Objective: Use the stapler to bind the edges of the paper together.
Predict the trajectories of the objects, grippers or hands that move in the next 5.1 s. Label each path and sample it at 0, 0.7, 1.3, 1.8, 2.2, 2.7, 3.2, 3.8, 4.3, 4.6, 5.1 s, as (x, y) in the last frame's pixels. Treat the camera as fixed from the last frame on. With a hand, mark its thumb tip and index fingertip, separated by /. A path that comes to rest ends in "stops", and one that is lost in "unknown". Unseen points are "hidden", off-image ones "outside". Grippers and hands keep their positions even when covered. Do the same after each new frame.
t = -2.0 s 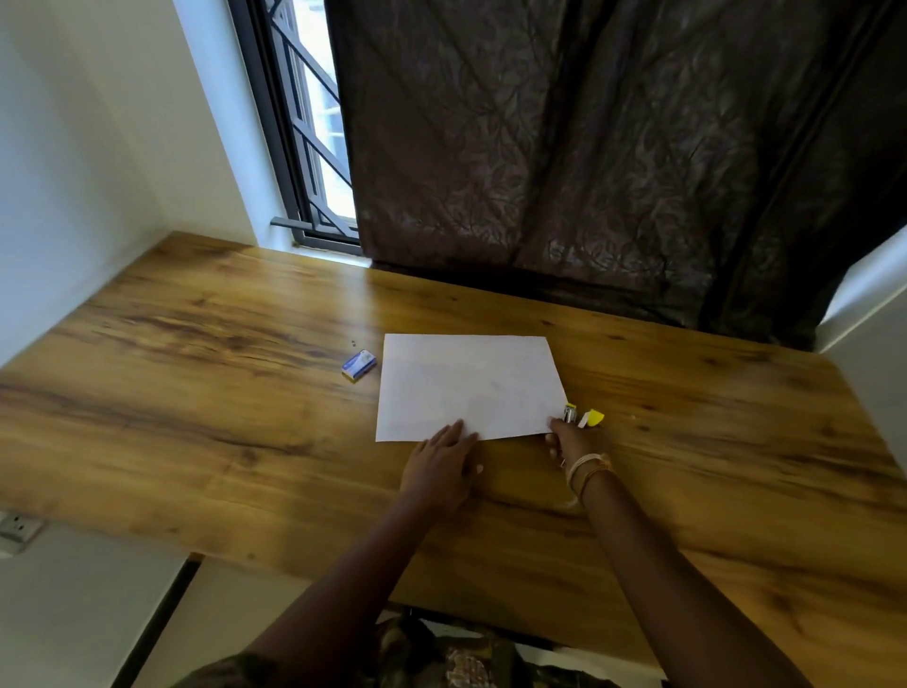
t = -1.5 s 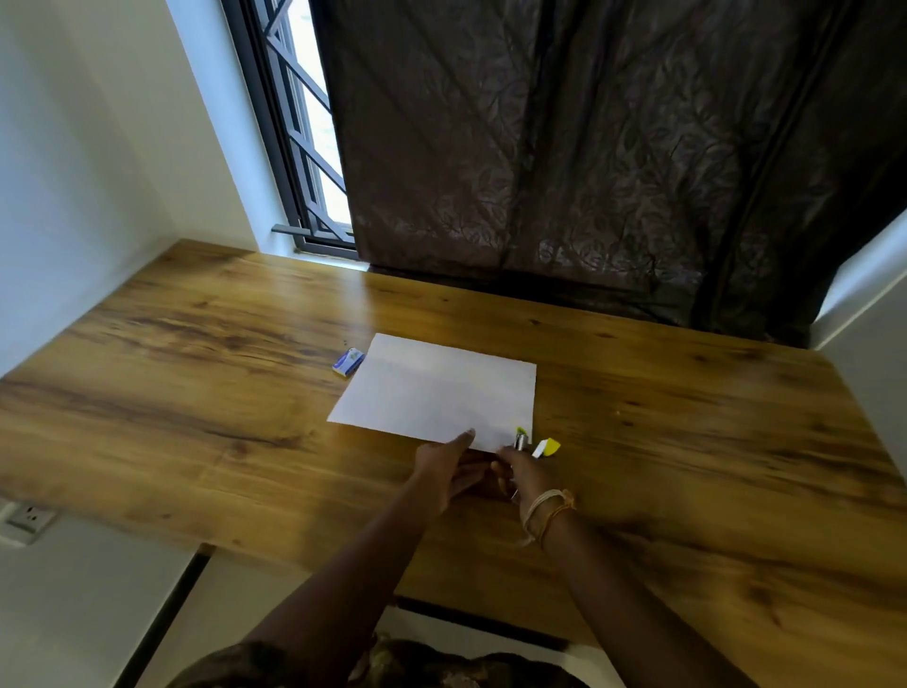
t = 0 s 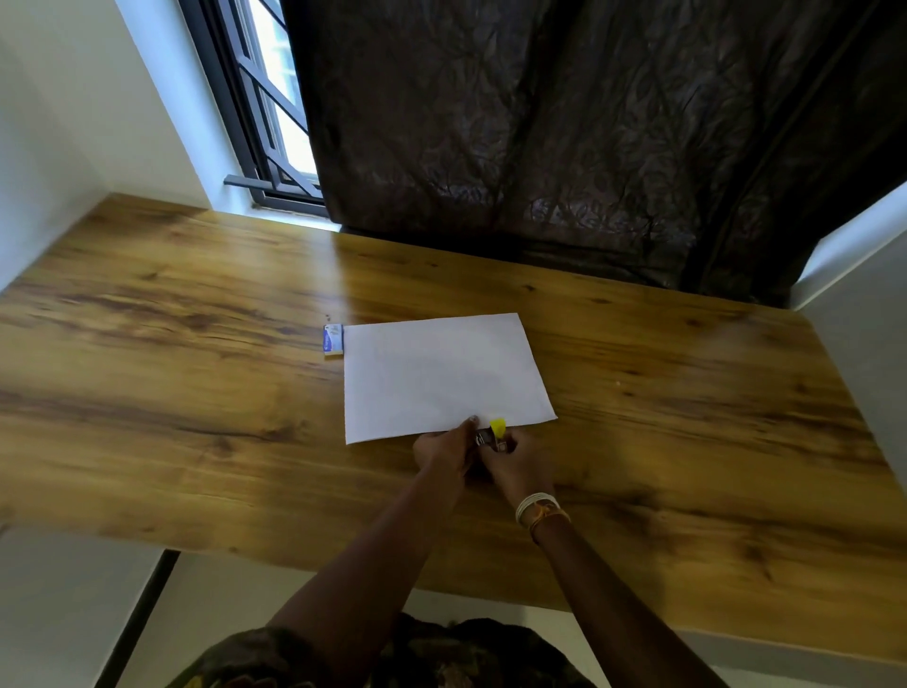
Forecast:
yellow-tipped metal stapler: (493, 437) (505, 431) (489, 437) (495, 440) (493, 439) (486, 443) (485, 436) (479, 435) stops
left hand: (481, 420)/(470, 434) (485, 415)/(468, 423) (485, 416)/(469, 427) (488, 415)/(473, 423) (487, 415)/(473, 421) (486, 398)/(473, 422) (454, 403)/(460, 414) (459, 411)/(456, 423) stops
right hand: (476, 438)/(487, 443) (483, 434)/(498, 436) (473, 428)/(480, 427) (493, 409)/(479, 423) (488, 409)/(479, 421) (473, 408)/(466, 418) (474, 407)/(470, 418) (476, 407)/(466, 420) (458, 408)/(453, 422) (463, 407)/(459, 420) (469, 408)/(464, 422)

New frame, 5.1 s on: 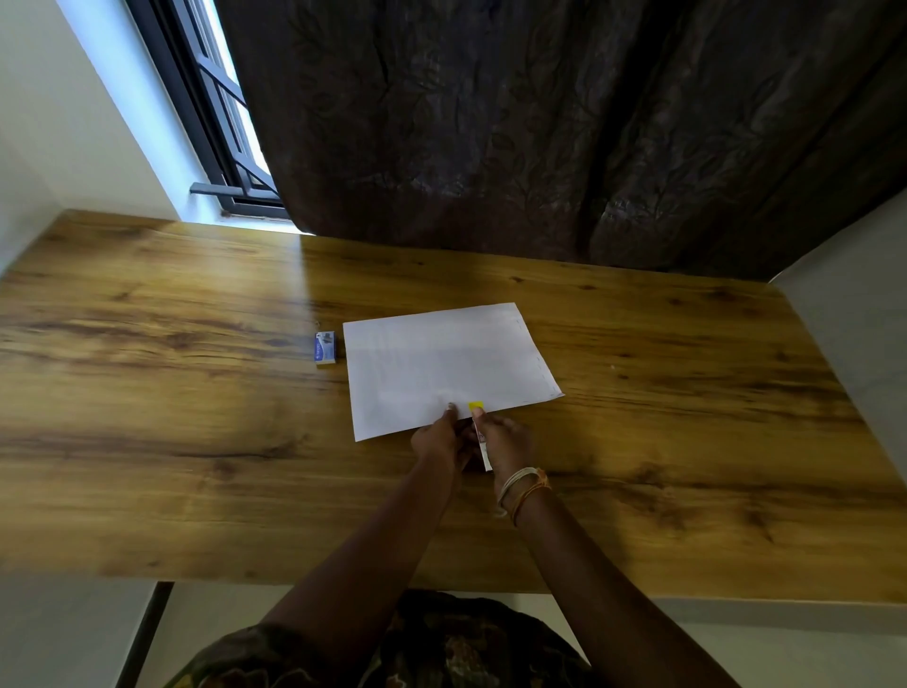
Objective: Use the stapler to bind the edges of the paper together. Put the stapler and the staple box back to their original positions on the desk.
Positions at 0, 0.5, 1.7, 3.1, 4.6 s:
white paper sheets: (445, 369) (446, 367) (446, 365) (446, 369) (469, 355)
yellow-tipped metal stapler: (480, 436) (484, 442) (586, 412) (594, 415) (586, 414)
left hand: (458, 408)/(461, 421) (488, 397)/(476, 420) (470, 411)/(470, 413) (443, 403)/(442, 409) (479, 433)/(481, 399)
right hand: (473, 406)/(469, 420) (477, 414)/(468, 427) (561, 415)/(590, 394) (481, 419)/(480, 411) (568, 424)/(599, 392)

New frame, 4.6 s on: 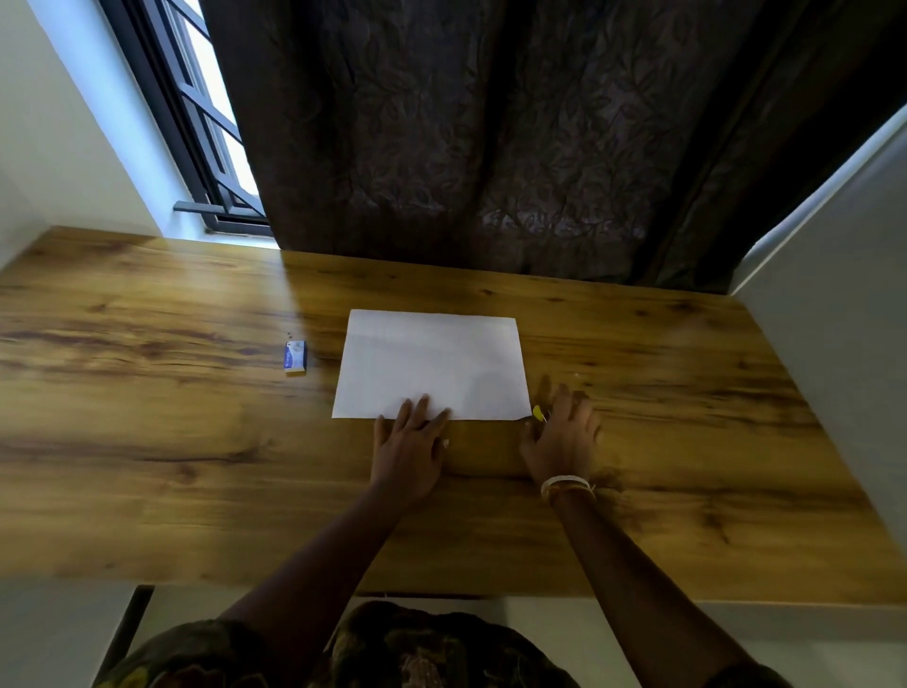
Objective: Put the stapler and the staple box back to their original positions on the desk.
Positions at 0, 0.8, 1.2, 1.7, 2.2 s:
yellow-tipped metal stapler: (547, 418) (430, 374) (341, 342) (317, 310) (309, 306)
small blue staple box: (295, 356) (295, 356) (293, 356) (266, 327) (264, 321)
left hand: (443, 438)/(446, 405) (351, 407)/(346, 386) (304, 379)/(284, 338) (280, 342)/(264, 308) (278, 337)/(257, 296)
right hand: (531, 429)/(560, 398) (421, 372)/(429, 380) (328, 341)/(352, 328) (306, 318)/(326, 306) (304, 305)/(328, 302)

